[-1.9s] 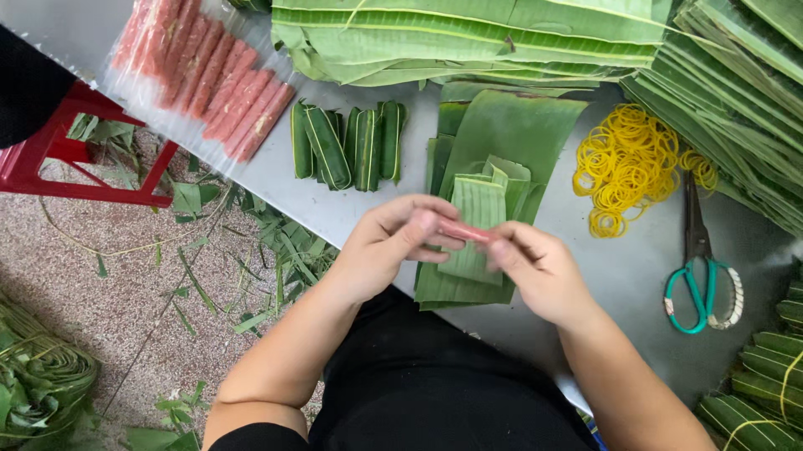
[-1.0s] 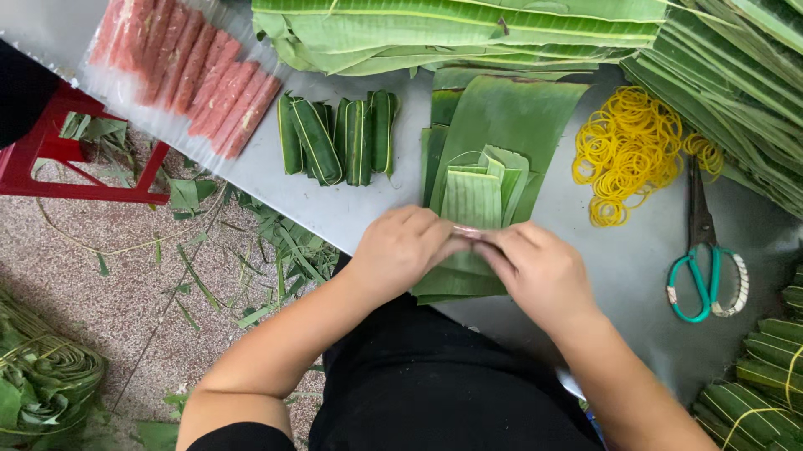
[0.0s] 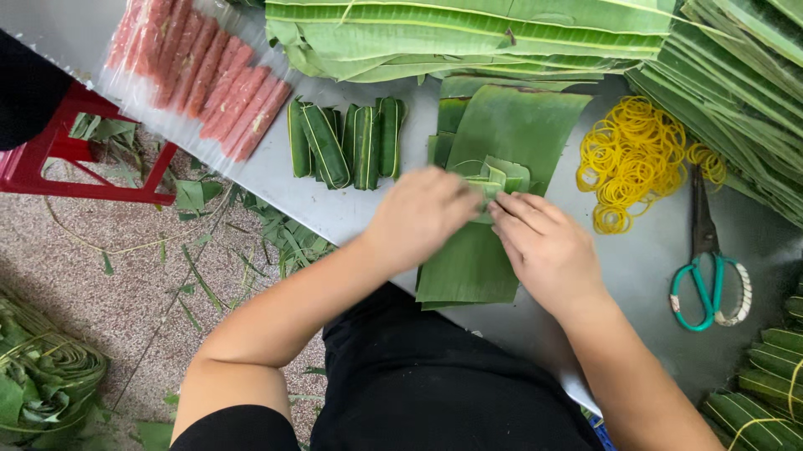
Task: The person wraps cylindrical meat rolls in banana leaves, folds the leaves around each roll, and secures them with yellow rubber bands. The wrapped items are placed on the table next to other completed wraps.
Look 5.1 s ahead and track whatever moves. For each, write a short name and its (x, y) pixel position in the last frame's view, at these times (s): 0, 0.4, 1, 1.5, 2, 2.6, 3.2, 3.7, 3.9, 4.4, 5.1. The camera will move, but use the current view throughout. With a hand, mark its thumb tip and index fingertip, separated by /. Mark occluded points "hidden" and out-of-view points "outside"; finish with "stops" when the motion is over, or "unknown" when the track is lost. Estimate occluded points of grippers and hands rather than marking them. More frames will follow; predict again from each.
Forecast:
small pale banana leaf pieces: (492, 185) (480, 198) (491, 206) (488, 200) hidden hidden hidden hidden hidden hidden hidden
banana leaf wrapper with yellowish edge: (502, 169) (501, 170) (499, 165) (503, 163) (508, 156) (503, 136) (498, 118) (485, 222) (452, 219) (489, 240) (481, 282)
left hand: (468, 227)/(472, 209) (454, 294)/(459, 277) (481, 226)/(469, 212) (467, 251)/(468, 225) (482, 219)/(477, 200) (476, 186)/(478, 160) (478, 139)/(493, 100) (492, 247)/(505, 185) (480, 237)/(475, 180) (466, 303)/(483, 175) (456, 295)/(492, 219)
right hand: (496, 229)/(493, 207) (490, 241)/(495, 223) (489, 239)/(501, 226) (486, 252)/(489, 224) (493, 229)/(497, 197) (500, 187)/(499, 153) (499, 146)/(509, 108) (515, 209)/(501, 168) (488, 234)/(495, 185) (484, 297)/(498, 214) (475, 301)/(469, 263)

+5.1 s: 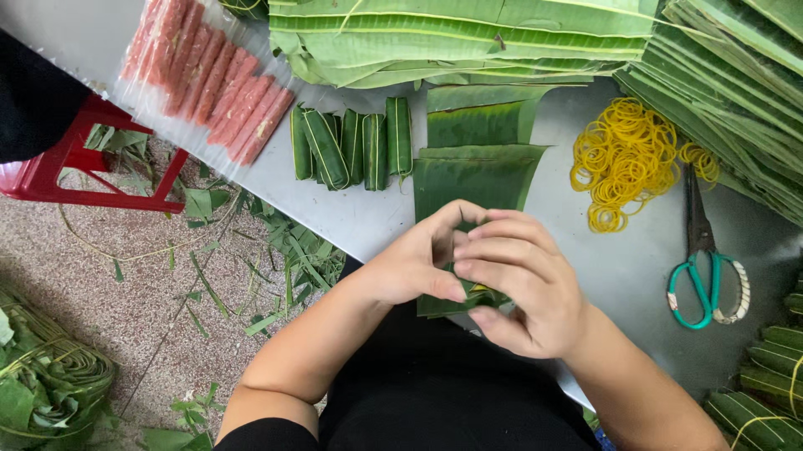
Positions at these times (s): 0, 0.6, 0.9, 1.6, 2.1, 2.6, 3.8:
banana leaf wrapper with yellowish edge: (477, 282) (492, 277) (499, 275) (505, 280) (490, 261) (480, 248) (447, 246)
yellow rubber band: hidden hidden hidden hidden (641, 193) (514, 221) (442, 249)
left hand: (454, 296)/(489, 220) (461, 274)/(498, 253) (481, 325)/(498, 215) (497, 311)/(506, 228) (492, 315)/(483, 201) (456, 300)/(490, 188) (484, 274)/(414, 195)
right hand: (472, 301)/(466, 263) (454, 287)/(463, 249) (520, 236)/(496, 223) (516, 240)/(494, 234) (632, 186)/(638, 176) (534, 233)/(536, 224) (583, 279)/(508, 234)

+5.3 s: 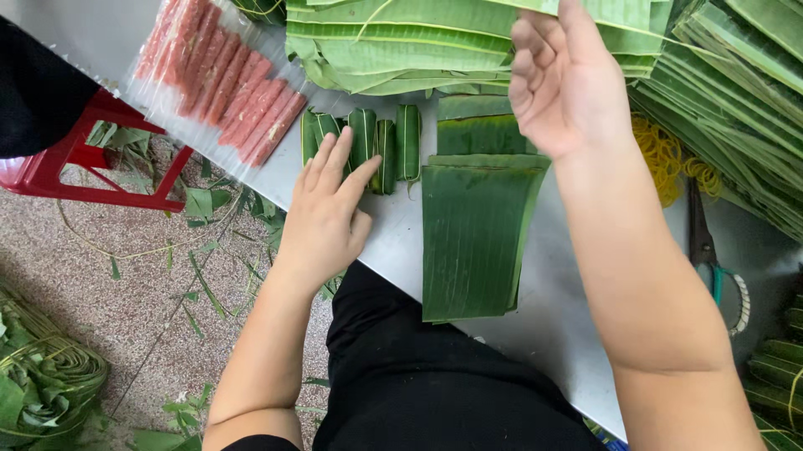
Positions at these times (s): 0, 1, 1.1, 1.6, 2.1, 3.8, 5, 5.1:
dark green banana leaf wrapper: (474, 238) (474, 238) (474, 238) (474, 238) (474, 238) (506, 221) (505, 215) (505, 215)
torn banana leaf strips: hidden (217, 120) (207, 132) (375, 159) (168, 141) (401, 59) (525, 281) (577, 248)
long pale banana leaf piece: (527, 19) (673, 124) (651, 123) (476, 134) hidden (465, 72) stops
left hand: (354, 212)/(372, 155) (224, 138)/(249, 146) (261, 138)/(279, 121) (383, 171)/(396, 193) (233, 179)/(232, 142) (445, 17)/(438, 17) (513, 313)/(524, 271) (487, 306)/(510, 257)
right hand: (570, 2)/(531, 15) (638, 197)/(611, 195) (613, 208)/(600, 197) (519, 222)/(502, 241) (574, 12)/(540, 16) (522, 314)/(513, 286) (558, 277)/(552, 260) (619, 250)/(621, 233)

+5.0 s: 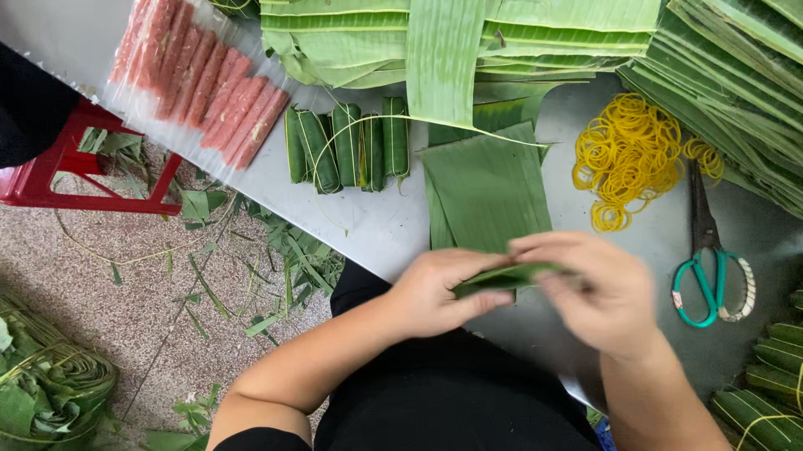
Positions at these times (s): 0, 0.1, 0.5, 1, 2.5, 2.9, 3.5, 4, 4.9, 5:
pink meat roll: (261, 129) (261, 129) (261, 129) (257, 117) (475, 249) (478, 244) hidden hidden (437, 250) hidden
dark green banana leaf wrapper: (489, 200) (489, 200) (489, 200) (489, 200) (489, 200) (489, 200) (489, 200) (489, 200) (478, 211) (478, 212)
torn banana leaf strips: (514, 274) (565, 238) (488, 216) (479, 211) (481, 214) (482, 208) (480, 196) (487, 178) (462, 245) (471, 243)
left hand: (504, 308)/(514, 264) (479, 301)/(499, 250) (436, 272)/(450, 259) (270, 146)/(264, 134) (457, 256)/(445, 250) (473, 260)/(475, 240) (472, 234)/(468, 214) (474, 219)/(477, 205) (460, 300)/(465, 284) (467, 269)/(462, 256)
right hand: (548, 269)/(541, 252) (609, 239)/(609, 221) (500, 269)/(482, 253) (479, 280)/(462, 254) (499, 252)/(510, 250) (497, 257)/(489, 235) (494, 239)/(493, 217) (497, 208)/(495, 178) (488, 284)/(479, 244) (489, 276)/(481, 240)

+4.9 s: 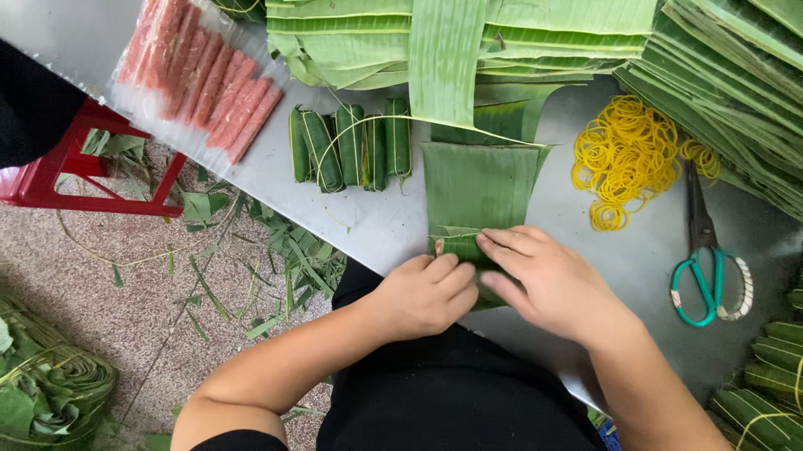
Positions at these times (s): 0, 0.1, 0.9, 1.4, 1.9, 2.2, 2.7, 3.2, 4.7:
dark green banana leaf wrapper: (481, 207) (481, 208) (473, 189) (469, 175) (460, 219) (446, 236) (462, 260) (467, 280) (498, 266)
left hand: (462, 298)/(467, 282) (469, 267)/(464, 255) (471, 223)/(467, 207) (463, 207)/(464, 163) (474, 244)/(472, 193) (466, 253)/(472, 214) (456, 314)/(464, 195) (469, 284)/(487, 235) (494, 301)/(496, 213)
right hand: (490, 283)/(482, 243) (491, 274)/(483, 239) (483, 235)/(481, 212) (487, 203)/(478, 172) (497, 233)/(496, 172) (475, 260)/(477, 206) (479, 303)/(478, 235) (467, 288)/(467, 256) (593, 142)/(598, 135)

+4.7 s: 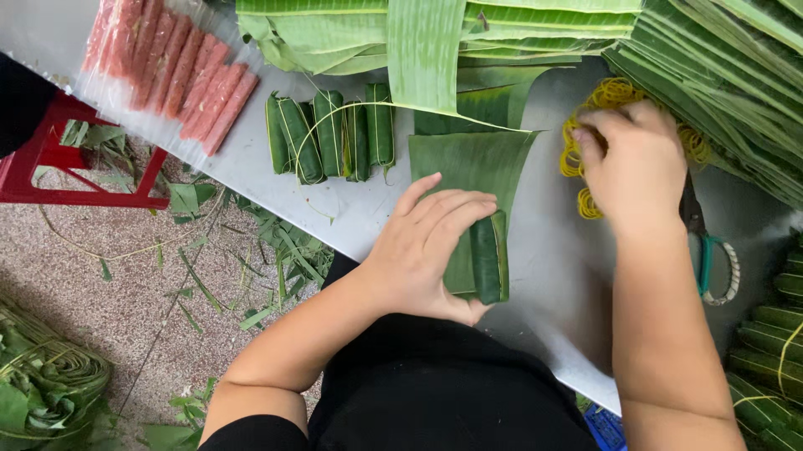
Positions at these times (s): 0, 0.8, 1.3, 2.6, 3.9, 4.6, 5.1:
dark green banana leaf wrapper: (489, 257) (481, 264) (465, 207) (429, 244) hidden hidden hidden
long pale banana leaf piece: (424, 55) (424, 55) (424, 55) (424, 55) (233, 118) (280, 139) (342, 181)
yellow rubber band: (580, 132) (513, 205) (450, 215) (437, 248) hidden hidden hidden
large pale banana leaf: hidden hidden hidden (505, 10) (505, 10) outside (393, 59)
left hand: (486, 293)/(487, 205) (454, 304)/(478, 200) (449, 244)/(487, 164) (418, 299)/(445, 184) (241, 127)/(239, 91) (324, 167)/(334, 124) (275, 109)/(288, 84)
right hand: (582, 133)/(587, 125) (529, 190)/(514, 202) (467, 258)/(469, 250) (478, 186)/(458, 200) outside/(723, 78) (321, 52)/outside (428, 103)/(401, 90)

